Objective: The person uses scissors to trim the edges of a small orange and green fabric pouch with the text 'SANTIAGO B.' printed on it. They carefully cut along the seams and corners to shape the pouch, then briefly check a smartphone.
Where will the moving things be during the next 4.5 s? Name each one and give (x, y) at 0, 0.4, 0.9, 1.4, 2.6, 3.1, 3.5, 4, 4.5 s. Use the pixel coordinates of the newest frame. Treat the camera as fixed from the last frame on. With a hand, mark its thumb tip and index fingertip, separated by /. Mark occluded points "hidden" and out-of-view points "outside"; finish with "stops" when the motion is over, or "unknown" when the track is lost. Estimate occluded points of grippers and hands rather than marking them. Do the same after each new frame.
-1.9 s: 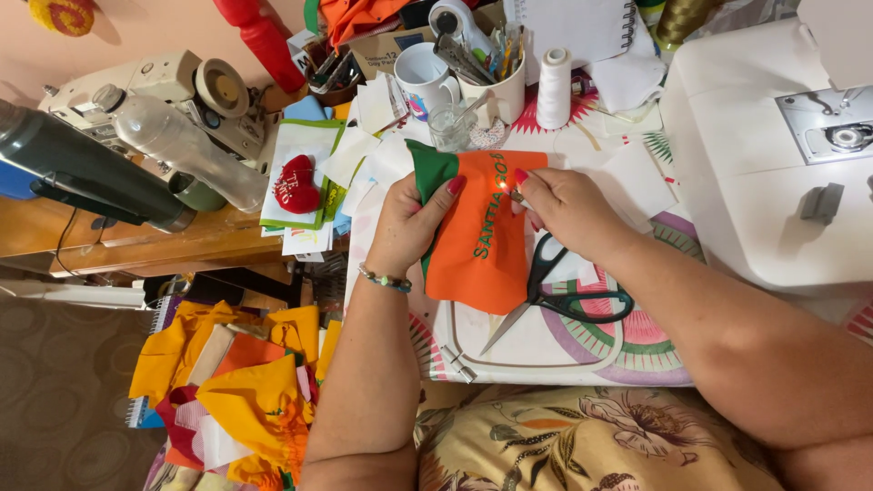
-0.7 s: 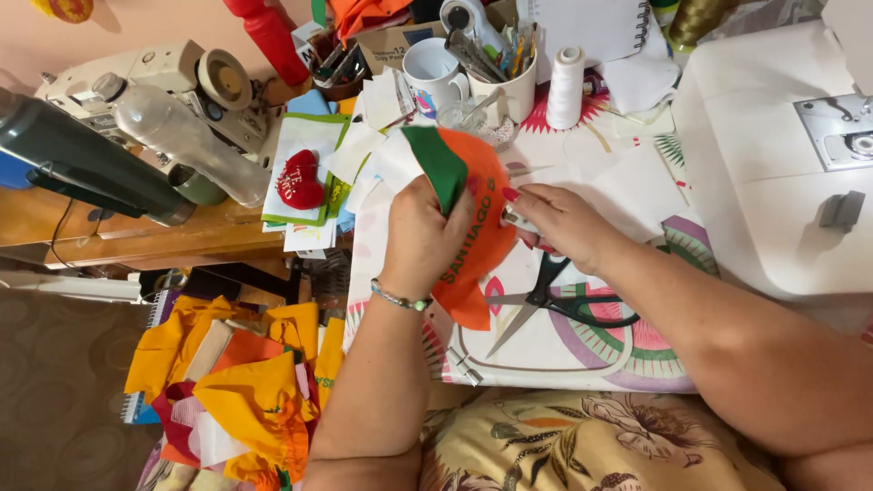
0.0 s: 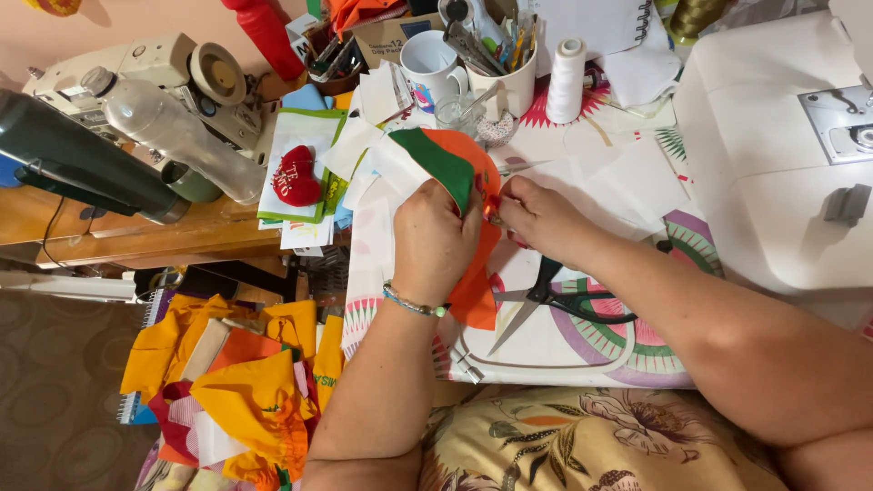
orange and green fabric pouch with name: (467, 211) (466, 212) (468, 214) (476, 215) (471, 211) (463, 215) (470, 217) (483, 230) (459, 251)
small white lighter: (501, 217) (505, 212) (513, 201) (519, 199) (507, 218) (502, 233) (563, 151) hidden hidden
left hand: (473, 192)/(459, 217) (473, 190)/(461, 217) (472, 193)/(461, 220) (479, 196)/(465, 216) (469, 190)/(462, 208) (453, 181)/(444, 210) (451, 157)/(450, 183) (477, 206)/(477, 181) (398, 285)/(365, 267)
right hand: (499, 204)/(497, 211) (503, 191)/(501, 202) (505, 173)/(506, 188) (510, 169)/(507, 181) (500, 193)/(494, 205) (494, 211)/(493, 226) (556, 154)/(561, 142) (543, 174)/(537, 167) (500, 195)/(484, 175)

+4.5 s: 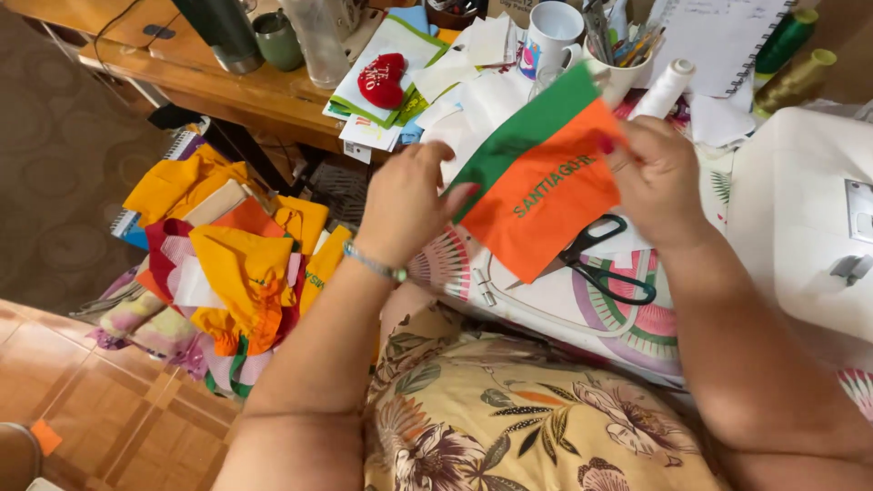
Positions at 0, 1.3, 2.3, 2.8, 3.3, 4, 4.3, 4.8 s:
orange and green fabric pouch with name: (542, 177) (444, 276) (497, 292) (540, 284) (553, 287) (546, 297) (552, 294) (546, 303)
black-handled scissors: (578, 259) (571, 258) (658, 332) (680, 405) (644, 373) (639, 380) (643, 381) (635, 378)
left hand: (471, 188)/(449, 161) (302, 280)/(368, 295) (493, 345)/(506, 316) (534, 340)/(548, 304) (541, 352)/(562, 316) (531, 307)/(542, 279) (534, 321)/(543, 285) (527, 336)/(536, 299)
right hand: (602, 140)/(597, 119) (611, 281)/(594, 239) (691, 388)/(670, 341) (690, 461)/(687, 400) (655, 425)/(656, 372) (658, 423)/(654, 377) (660, 426)/(659, 378) (650, 420)/(651, 375)

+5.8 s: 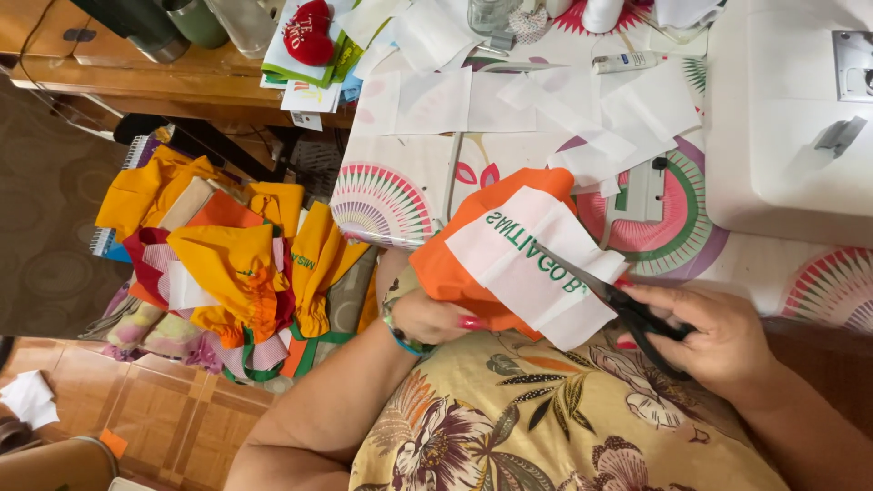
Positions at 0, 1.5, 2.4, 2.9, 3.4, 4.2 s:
orange and green fabric pouch with name: (507, 252) (517, 249) (514, 253) (522, 252) (534, 215) (479, 221)
black-handled scissors: (610, 295) (605, 280) (590, 271) (587, 266) (578, 193) (566, 66)
left hand: (480, 288)/(503, 244) (502, 264)/(504, 223) (489, 244)/(502, 223) (501, 249)/(515, 228) (515, 174)/(523, 171) (510, 161)/(500, 140)
right hand: (638, 330)/(632, 288) (630, 313)/(617, 268) (610, 304)/(604, 262) (608, 294)/(599, 254) (588, 232)/(590, 187) (536, 146)/(568, 41)

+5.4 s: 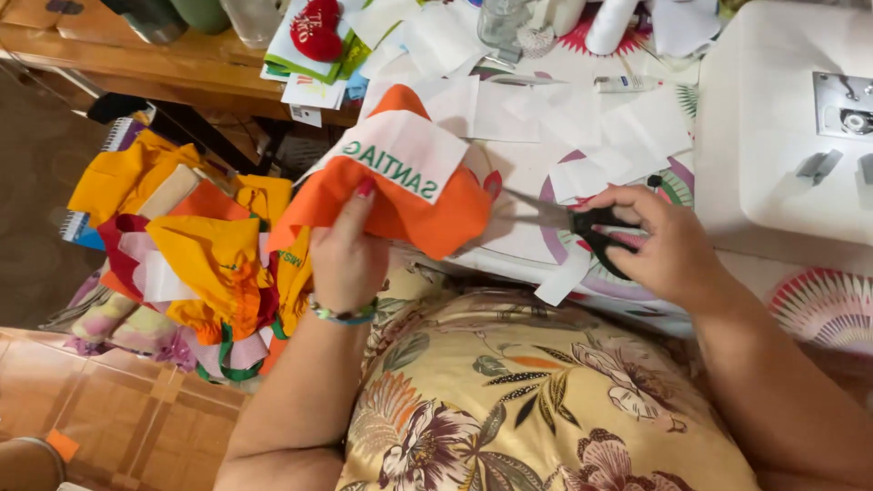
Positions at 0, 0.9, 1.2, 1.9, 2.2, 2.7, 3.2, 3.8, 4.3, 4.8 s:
orange and green fabric pouch with name: (389, 177) (427, 218) (424, 214) (467, 235) (467, 235) (485, 246) (491, 246) (488, 242) (494, 244) (498, 246)
black-handled scissors: (574, 221) (582, 164) (573, 262) (544, 265) (547, 266) (550, 262) (548, 257) (542, 254) stops
left hand: (365, 186)/(360, 170) (405, 243)/(406, 193) (416, 260)/(414, 208) (443, 276)/(453, 222) (446, 274)/(453, 231) (471, 277)/(478, 233) (446, 226)/(452, 199) (462, 238)/(462, 204) (476, 247)/(481, 215) (490, 265)/(494, 232)
right hand: (606, 255)/(589, 199) (605, 217)/(605, 162) (598, 301)/(587, 256) (576, 293)/(557, 251) (578, 297)/(567, 254) (576, 293)/(570, 252) (562, 293)/(568, 252) (557, 288)/(560, 248) (570, 284)/(566, 250) (573, 281)/(567, 247)

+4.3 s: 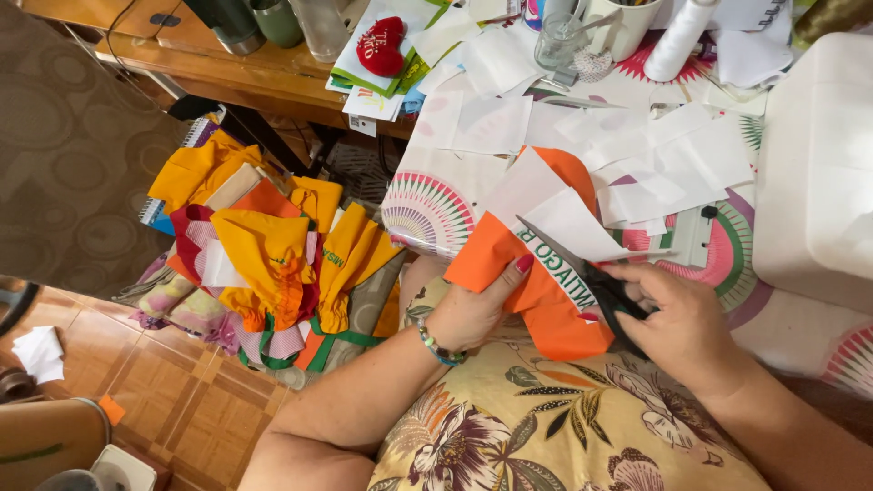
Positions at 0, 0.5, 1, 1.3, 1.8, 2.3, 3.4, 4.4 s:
orange and green fabric pouch with name: (539, 259) (542, 262) (547, 260) (518, 269) (519, 262) (532, 267) (535, 250) (453, 164)
black-handled scissors: (587, 270) (588, 270) (599, 269) (626, 263) (624, 250) (633, 259) (629, 237) (638, 196)
left hand: (521, 260)/(528, 229) (533, 279)/(539, 248) (524, 260)/(530, 220) (505, 205)/(530, 211) (524, 201)/(535, 211) (539, 174)/(567, 218) (532, 157)/(555, 198) (434, 88)/(432, 147)
right hand: (613, 306)/(610, 271) (616, 304)/(612, 269) (595, 315)/(609, 273) (637, 295)/(636, 246) (661, 265)/(633, 225) (630, 284)/(630, 236) (611, 270)/(633, 235) (665, 222)/(682, 212)

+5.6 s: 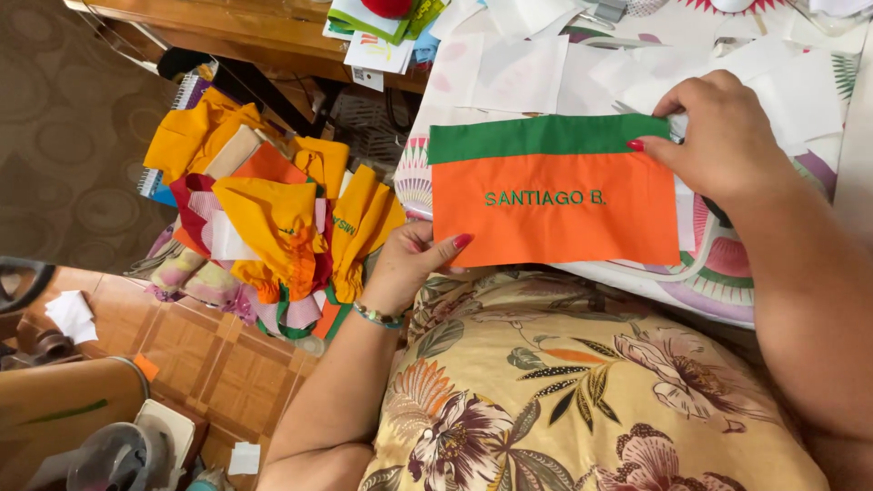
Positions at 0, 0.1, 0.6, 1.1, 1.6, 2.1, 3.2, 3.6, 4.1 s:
orange and green fabric pouch with name: (552, 191) (554, 191) (561, 182) (610, 256) (586, 238) (573, 234) (534, 262) (541, 264) (550, 271)
black-handled scissors: (712, 207) (712, 207) (712, 207) (712, 207) (712, 207) (712, 207) (705, 154) (705, 153) (712, 138)
left hand: (463, 242)/(470, 240) (465, 242)/(473, 237) (463, 240)/(466, 242) (456, 208)/(454, 197) (505, 150)/(507, 142) (540, 143)/(553, 147) (559, 219)/(548, 215) (562, 224)/(565, 209) (560, 239)/(560, 227)
right hand: (646, 142)/(661, 116) (646, 144)/(662, 100) (680, 112)/(693, 96) outside/(643, 200) (690, 111)/(729, 44) (649, 167)/(662, 164) (743, 200)/(738, 157) (758, 194)/(750, 153) (775, 176)/(764, 172)

